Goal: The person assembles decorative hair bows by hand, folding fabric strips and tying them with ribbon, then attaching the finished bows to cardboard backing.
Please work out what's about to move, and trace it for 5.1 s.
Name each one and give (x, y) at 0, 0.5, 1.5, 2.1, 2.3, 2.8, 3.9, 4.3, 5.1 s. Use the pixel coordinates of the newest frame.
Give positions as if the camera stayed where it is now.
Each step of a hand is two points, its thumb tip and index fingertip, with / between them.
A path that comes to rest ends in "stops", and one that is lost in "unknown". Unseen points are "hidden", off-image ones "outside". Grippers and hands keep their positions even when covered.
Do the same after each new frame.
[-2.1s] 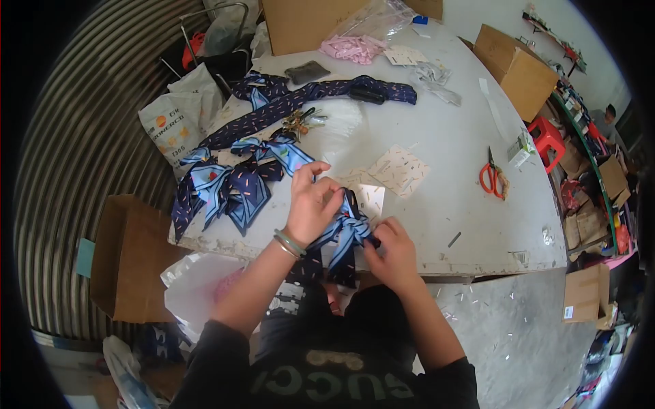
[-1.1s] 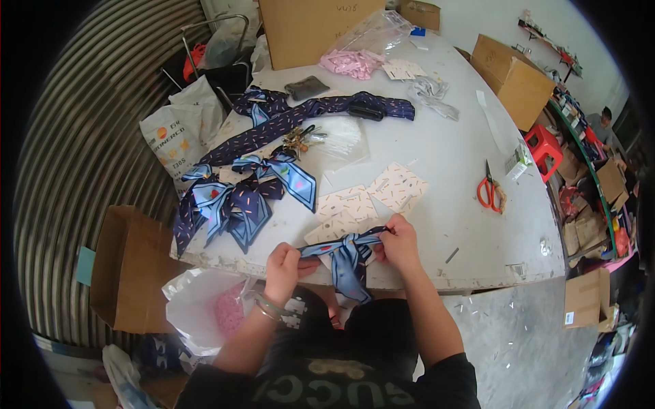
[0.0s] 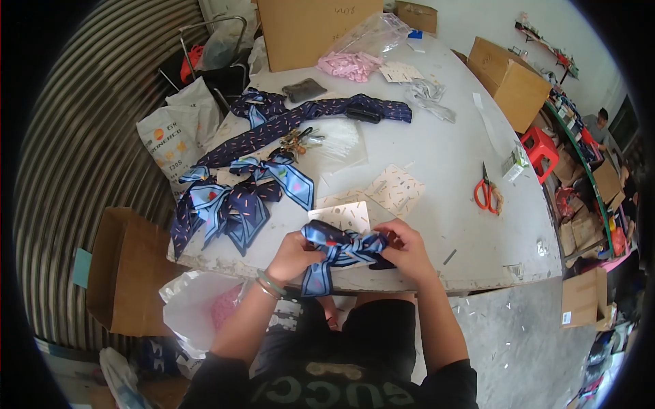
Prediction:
cream patterned backing card: (341, 221) (346, 220) (350, 222) (351, 223) (342, 220) (333, 233) (344, 230) (350, 232) (338, 236)
left hand: (328, 255)/(333, 240) (338, 245)/(337, 231) (344, 244)/(342, 235) (340, 238)/(339, 230) (325, 245)/(328, 237) (242, 256)/(258, 258) (335, 260)/(342, 239) (332, 260)/(333, 248) (327, 236)/(322, 228)
right hand: (382, 251)/(378, 232) (367, 245)/(364, 232) (361, 246)/(356, 231) (364, 250)/(356, 225) (363, 250)/(355, 221) (362, 250)/(359, 227) (426, 248)/(432, 234) (380, 252)/(382, 246) (365, 237)/(364, 224)

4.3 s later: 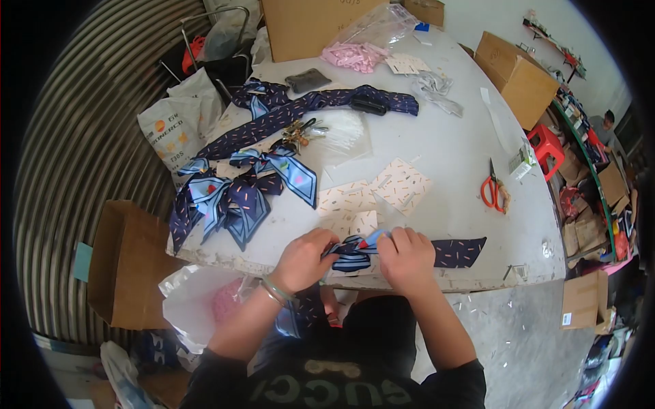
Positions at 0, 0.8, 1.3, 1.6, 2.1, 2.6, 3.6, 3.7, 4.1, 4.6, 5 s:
blue and navy patterned ribbon bow: (351, 253) (349, 248) (349, 251) (348, 253) (345, 245) (342, 246) (337, 248) (338, 250) (345, 251) (340, 243) (330, 245)
cream patterned backing card: (353, 229) (341, 233) (344, 229) (345, 231) (341, 249) (341, 253) (339, 261) stops
left hand: (334, 257)/(335, 245) (329, 232)/(324, 224) (338, 248)/(337, 240) (329, 254)/(330, 242) (282, 198)/(284, 189) (185, 198)/(182, 165) (332, 196)/(330, 130) (346, 209)/(334, 141) (339, 205)/(363, 155) (339, 170)/(338, 117) (350, 175)/(358, 119)
right hand: (384, 250)/(386, 244) (368, 234)/(368, 220) (359, 256)/(358, 238) (356, 257)/(364, 246) (355, 230)/(361, 232) (360, 218)/(363, 224) (345, 252)/(339, 234) (345, 251)/(337, 234) (345, 232)/(337, 210) (347, 211)/(337, 208) (347, 219)/(336, 216)

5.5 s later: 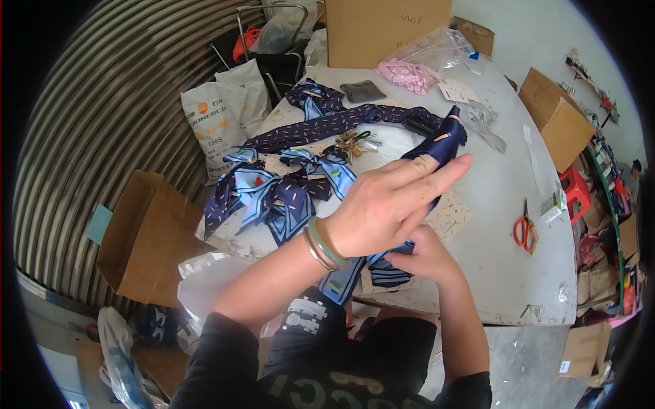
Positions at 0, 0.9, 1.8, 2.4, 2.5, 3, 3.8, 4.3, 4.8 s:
blue and navy patterned ribbon bow: (385, 266) (391, 278) (382, 277) (406, 293) (418, 233) (399, 268) (393, 252) (393, 255) (381, 264)
cream patterned backing card: (381, 281) (390, 290) (376, 292) (404, 307) (409, 310) (396, 304) (389, 291) (396, 283) (399, 266)
left hand: (421, 198)/(459, 161) (311, 198)/(317, 166) (370, 182)/(383, 149) (413, 254)/(431, 240) (428, 285)/(445, 272) (381, 274)/(383, 255) (380, 261)/(394, 241) (395, 256)/(404, 242) (381, 236)/(381, 242)
right hand: (389, 259)/(384, 236) (404, 236)/(402, 234) (399, 297)/(396, 302) (384, 239)/(391, 221) (404, 225)/(391, 218) (398, 229)/(392, 229) (404, 217)/(400, 206) (417, 191)/(413, 191) (391, 350)/(387, 348)

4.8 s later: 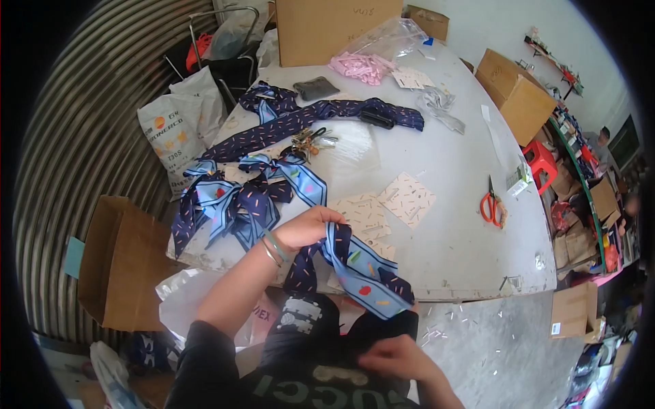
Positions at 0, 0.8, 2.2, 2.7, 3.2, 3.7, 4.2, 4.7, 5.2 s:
blue and navy patterned ribbon bow: (350, 259) (348, 262) (360, 258) (372, 250) (370, 253) (360, 260) (351, 272) (362, 274) (359, 277)
cream patterned backing card: (368, 258) (360, 262) (365, 252) (365, 270) (369, 271) (366, 253) stops
left hand: (346, 231)/(347, 236) (349, 230)/(355, 235) (352, 247)/(354, 238) (353, 254)/(355, 244) (346, 256)/(334, 243) (333, 252)/(328, 258) (324, 273)/(316, 270) (337, 282)/(336, 284) (331, 272)/(338, 273)
right hand: (374, 341)/(370, 338) (360, 272)/(367, 256) (378, 263)/(370, 255) (406, 213)/(409, 210) (447, 254)/(459, 256) (397, 267)/(397, 261) (390, 286)/(397, 279) (391, 252)/(393, 251) (394, 256)/(391, 263)

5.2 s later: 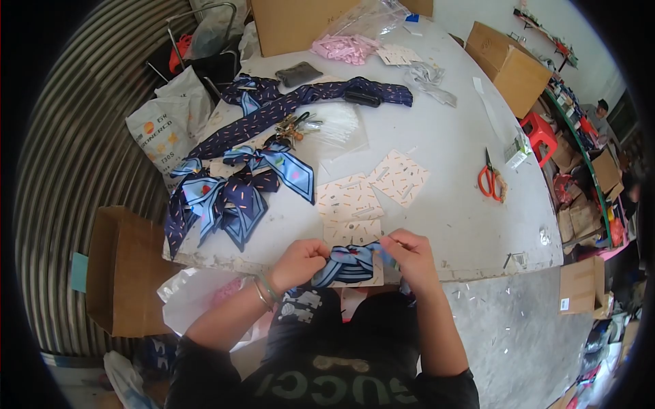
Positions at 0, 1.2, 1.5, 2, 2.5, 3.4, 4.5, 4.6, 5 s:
left hand: (322, 259)/(330, 260) (322, 257)/(320, 266) (326, 250)/(326, 260) (337, 257)/(333, 261) (303, 266)/(309, 265) (339, 254)/(333, 263) (341, 252)/(337, 260) (334, 250)/(325, 255) (329, 250)/(323, 258)
right hand: (385, 238)/(383, 246) (387, 251)/(396, 266) (362, 260)/(373, 261) (389, 248)/(383, 245) (384, 248)/(385, 253) (359, 277)/(365, 269) (372, 260)/(375, 262) (376, 259)/(379, 260) (380, 272)/(381, 278)

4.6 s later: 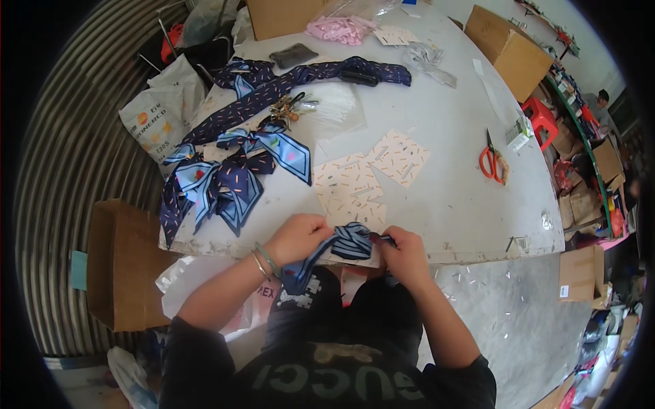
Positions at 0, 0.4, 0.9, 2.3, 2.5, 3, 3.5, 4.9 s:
blue and navy patterned ribbon bow: (351, 241) (347, 243) (351, 239) (367, 234) (367, 233) (359, 261) (350, 252) (343, 240)
cream patterned backing card: (357, 218) (356, 220) (358, 208) (380, 210) (379, 207) (329, 231) (339, 211) (327, 218)
left hand: (332, 232)/(323, 237) (327, 232)/(321, 241) (337, 245)/(343, 248) (348, 230)/(358, 229) (347, 230)/(358, 229) (348, 265)/(356, 267) (338, 224)/(347, 229) (292, 245)/(304, 242)
right hand: (376, 241)/(379, 242) (381, 254)/(381, 260) (377, 230)/(375, 245) (398, 274)/(404, 277) (402, 258)/(412, 262) (390, 241)/(369, 254) (369, 263)/(360, 262) (352, 209)/(348, 210)

